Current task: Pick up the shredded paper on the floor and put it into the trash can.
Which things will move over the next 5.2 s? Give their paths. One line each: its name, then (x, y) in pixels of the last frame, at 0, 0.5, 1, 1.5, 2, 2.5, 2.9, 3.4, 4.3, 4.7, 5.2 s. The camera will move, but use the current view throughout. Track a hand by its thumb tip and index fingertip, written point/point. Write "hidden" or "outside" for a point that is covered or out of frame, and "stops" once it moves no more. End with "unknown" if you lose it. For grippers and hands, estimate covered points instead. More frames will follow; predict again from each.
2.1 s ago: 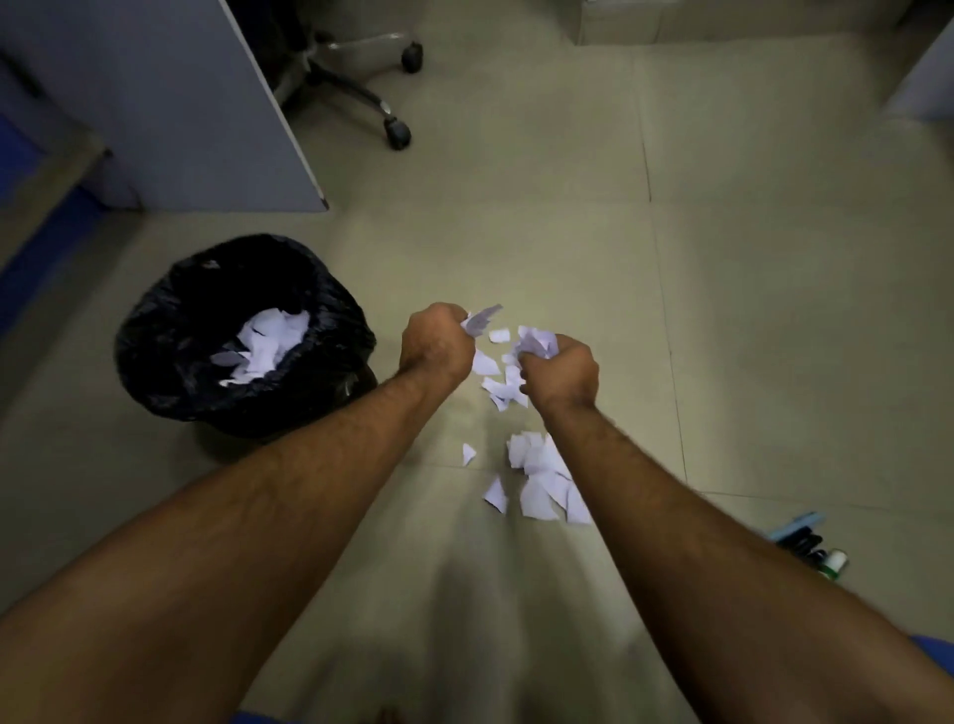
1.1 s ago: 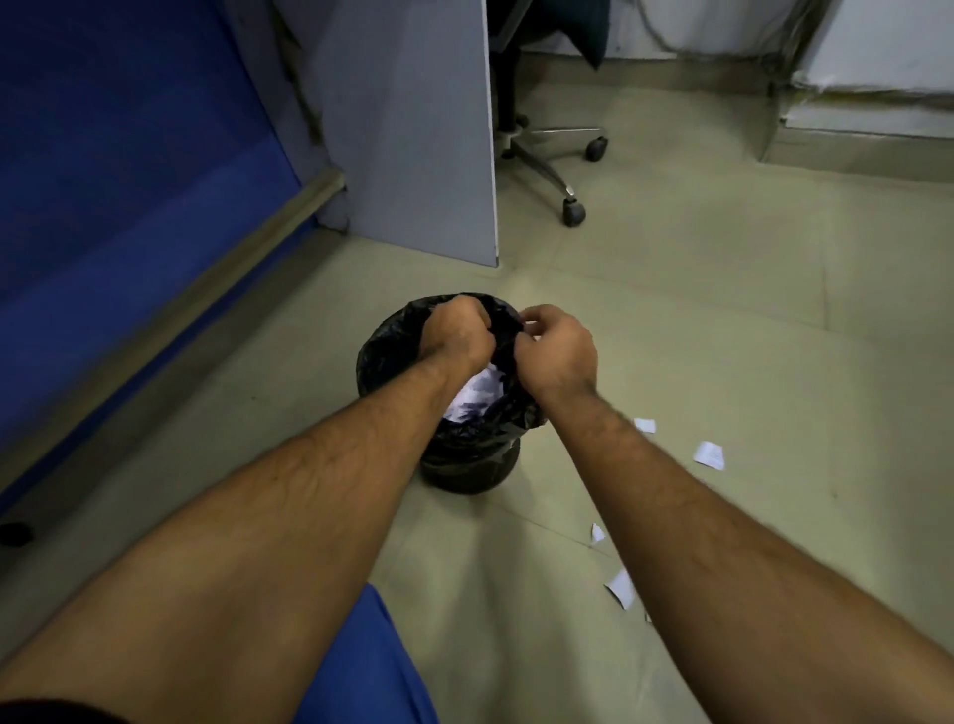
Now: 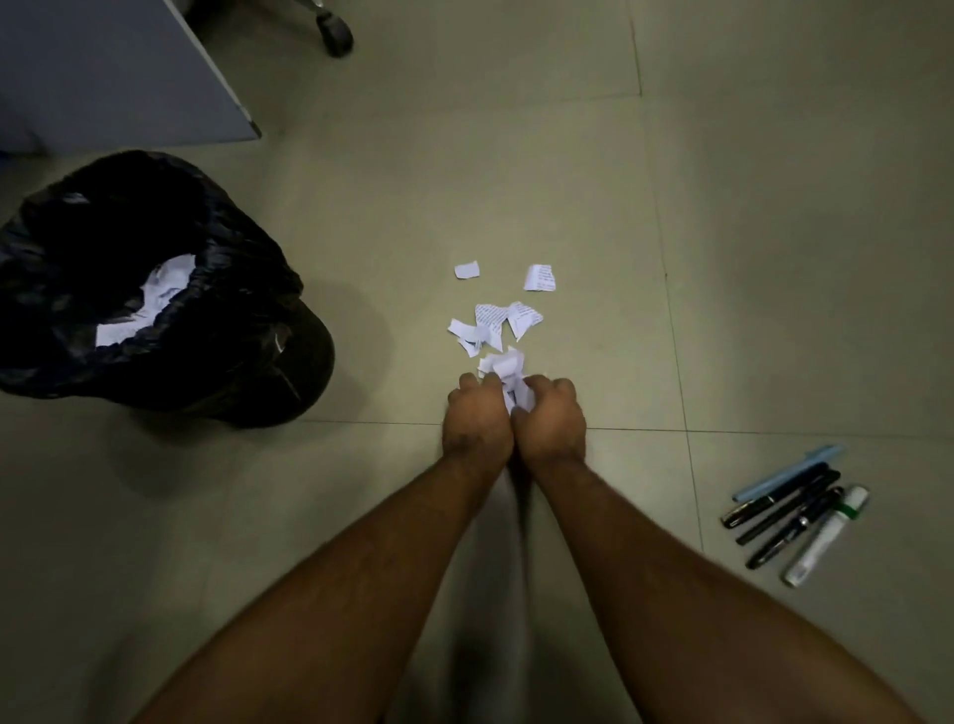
pile of torn white paper: (508, 379) (510, 360) (521, 371) (508, 379) (493, 383) (501, 378) (456, 345) (455, 341) (90, 232) (140, 300) (140, 300)
left hand: (506, 398)/(498, 386) (472, 324)/(469, 296) (519, 303)/(521, 277) (493, 334)/(501, 298) (470, 463)/(481, 344) (474, 385)/(477, 372) (447, 349)/(443, 354) (436, 354)/(443, 354) (55, 227)/(41, 222) (15, 222)/(54, 193) (361, 265)/(385, 244)
right hand: (514, 396)/(522, 397) (508, 377)/(548, 333) (506, 374)/(552, 329) (482, 381)/(542, 326) (482, 404)/(506, 328) (498, 395)/(521, 330) (493, 361)/(491, 348) (530, 369)/(514, 367) (48, 207)/(60, 197) (104, 201)/(90, 170) (425, 248)/(426, 244)

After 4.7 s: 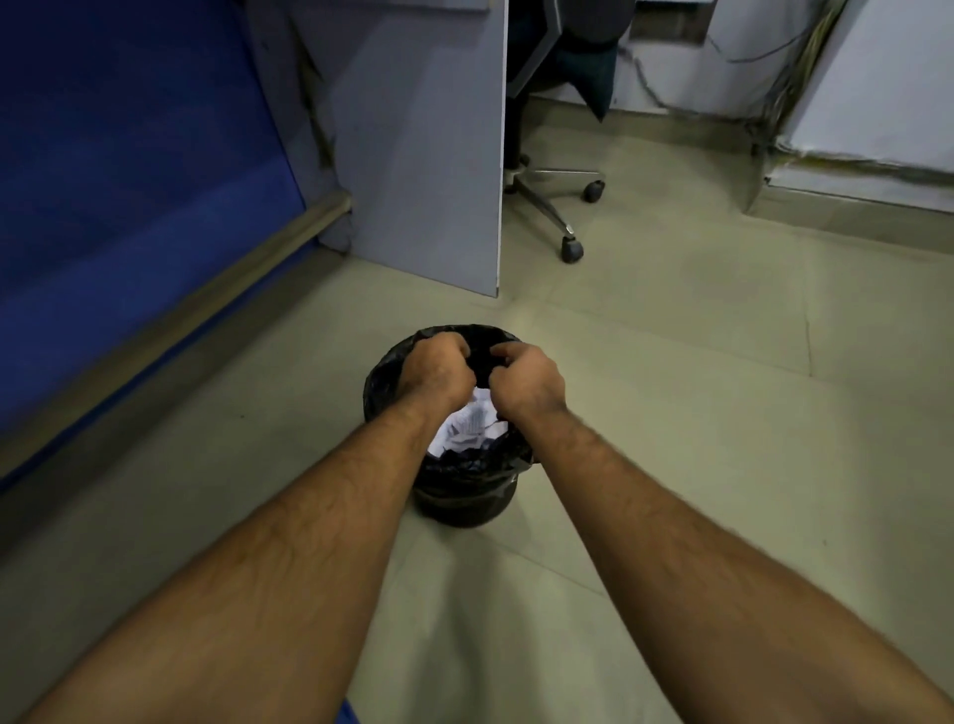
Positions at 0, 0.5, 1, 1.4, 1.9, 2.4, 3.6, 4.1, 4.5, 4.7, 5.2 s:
trash can with black liner: (459, 430) (459, 430) (459, 430) (459, 430) (459, 430) (459, 430) (459, 430) (459, 430) (459, 430) (459, 430) (449, 412)
small bunch of white paper scraps: (671, 626) (671, 626) (672, 618) (682, 626) (661, 631) (646, 605) (603, 612) (607, 550) (495, 376) (472, 428) hidden
left hand: (450, 365)/(468, 352) (627, 462)/(640, 449) (667, 643)/(665, 569) (688, 650)/(683, 595) (664, 625)/(666, 624) (635, 604)/(641, 603) (602, 617)/(605, 602) (612, 555)/(614, 543) (483, 379)/(501, 361) (470, 378)/(462, 348) (478, 423)/(468, 413)
right hand: (503, 371)/(493, 346) (679, 470)/(670, 462) (647, 649)/(700, 594) (675, 659)/(693, 612) (661, 627)/(662, 597) (671, 624)/(665, 628) (613, 641)/(622, 641) (634, 532)/(642, 546) (515, 350)/(522, 364) (484, 382)/(478, 367) (503, 421)/(527, 394)

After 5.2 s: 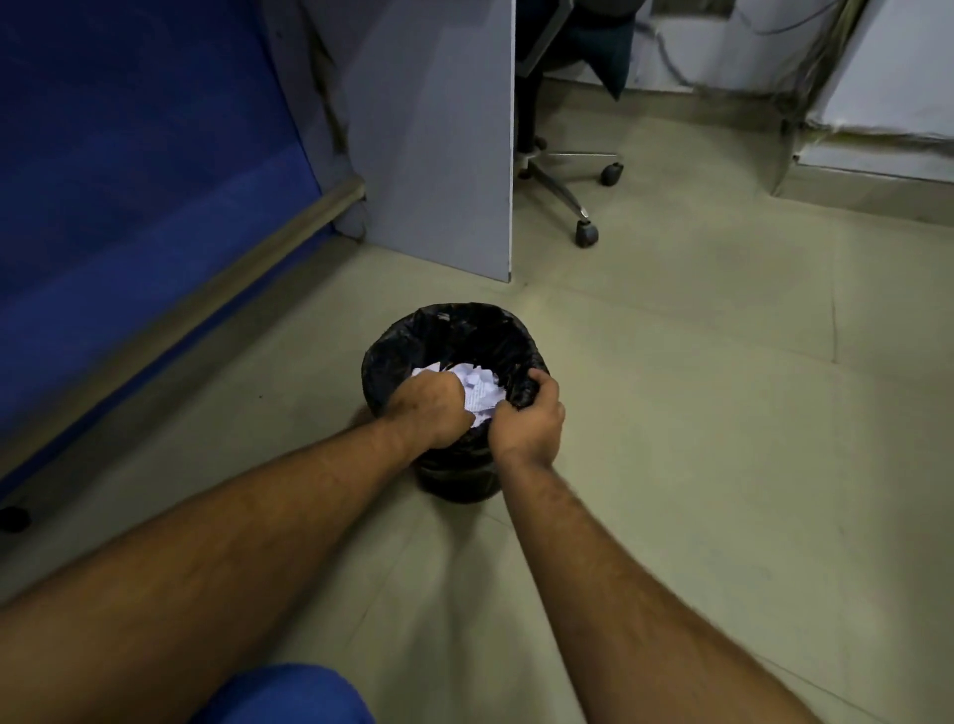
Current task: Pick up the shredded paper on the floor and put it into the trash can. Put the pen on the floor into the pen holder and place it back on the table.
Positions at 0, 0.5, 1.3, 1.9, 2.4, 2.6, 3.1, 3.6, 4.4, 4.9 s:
trash can with black liner: (455, 391) (375, 363) (352, 321) (352, 321) (352, 321) (352, 321) (352, 321) (352, 321) hidden hidden
pile of torn white paper: (474, 388) (376, 358) (374, 361) (372, 363) (372, 363) (372, 363) (372, 363) (372, 363) hidden hidden
left hand: (480, 400)/(471, 391) (376, 389)/(379, 379) outside outside outside outside unknown
right hand: (505, 398)/(531, 373) (413, 385)/(429, 349) outside unknown

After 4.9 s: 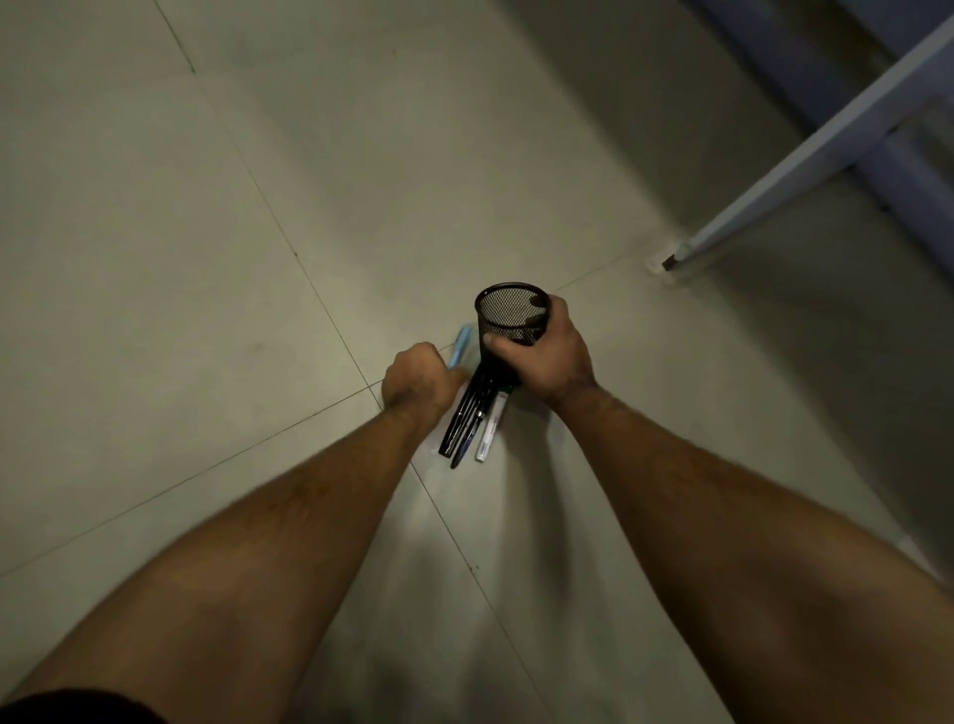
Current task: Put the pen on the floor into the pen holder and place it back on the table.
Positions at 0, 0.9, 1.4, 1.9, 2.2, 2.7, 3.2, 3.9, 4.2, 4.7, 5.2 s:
black mesh pen holder: (513, 325) (512, 300) (478, 321) (486, 336) (528, 358) (543, 393) (522, 364) (556, 392) (550, 404) (534, 395) (521, 373)
light blue pen: (458, 351) (504, 294) (478, 242) (476, 303) (508, 327) (554, 375) (534, 350) (553, 350) (544, 362) (531, 353) (519, 328)
black pen with gold trim: (459, 417) (459, 417) (459, 417) (459, 417) (459, 417) (470, 387) (494, 325) (548, 376) (537, 386) (517, 373) (505, 346)
slim black pen: (468, 418) (468, 418) (468, 418) (468, 418) (468, 418) (468, 418) (468, 418) (468, 418) (490, 396) (453, 399) (508, 274)
left hand: (464, 366)/(444, 372) (477, 310)/(484, 296) (467, 275)/(469, 261) (475, 313)/(473, 302) (468, 320)/(470, 298) (451, 402)/(446, 395) (483, 333)/(472, 330) (478, 373)/(486, 362) (492, 398)/(473, 396) (467, 387)/(453, 394) (503, 288)/(503, 266)
right hand: (488, 338)/(528, 304) (490, 330)/(532, 278) (436, 340)/(494, 296) (447, 361)/(498, 311) (491, 379)/(546, 339) (504, 412)/(562, 373) (487, 389)/(546, 345) (522, 409)/(577, 376) (517, 419)/(568, 386) (503, 412)/(555, 378) (484, 382)/(543, 358)

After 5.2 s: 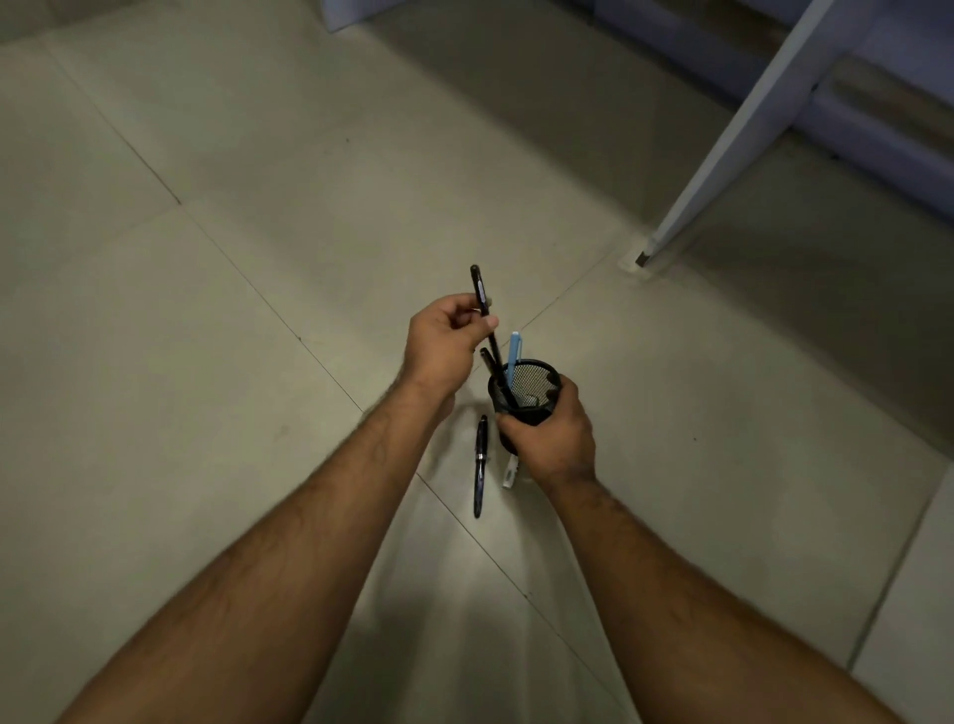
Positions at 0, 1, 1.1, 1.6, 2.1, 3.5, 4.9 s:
black mesh pen holder: (525, 397) (564, 404) (548, 400) (538, 382) (542, 407) hidden hidden
light blue pen: (513, 357) (564, 367) (548, 364) (538, 341) (539, 367) hidden hidden
black pen with gold trim: (498, 379) (551, 397) (535, 390) (514, 372) (517, 399) hidden hidden
slim black pen: (486, 315) (560, 389) (543, 385) (537, 375) (539, 402) hidden hidden
black pen with silver trim: (480, 466) (480, 466) (480, 466) (480, 466) (480, 419) hidden hidden
white marker with green cap: (511, 469) (495, 382) (488, 357) (524, 368) (524, 393) hidden hidden
left hand: (488, 325)/(484, 306) (504, 388)/(494, 386) (493, 366)/(487, 363) (492, 381)/(495, 360) (486, 420)/(473, 423) unknown
right hand: (493, 414)/(542, 378) (533, 419)/(584, 392) (521, 417)/(575, 387) (506, 401)/(559, 368) (511, 425)/(564, 393) unknown

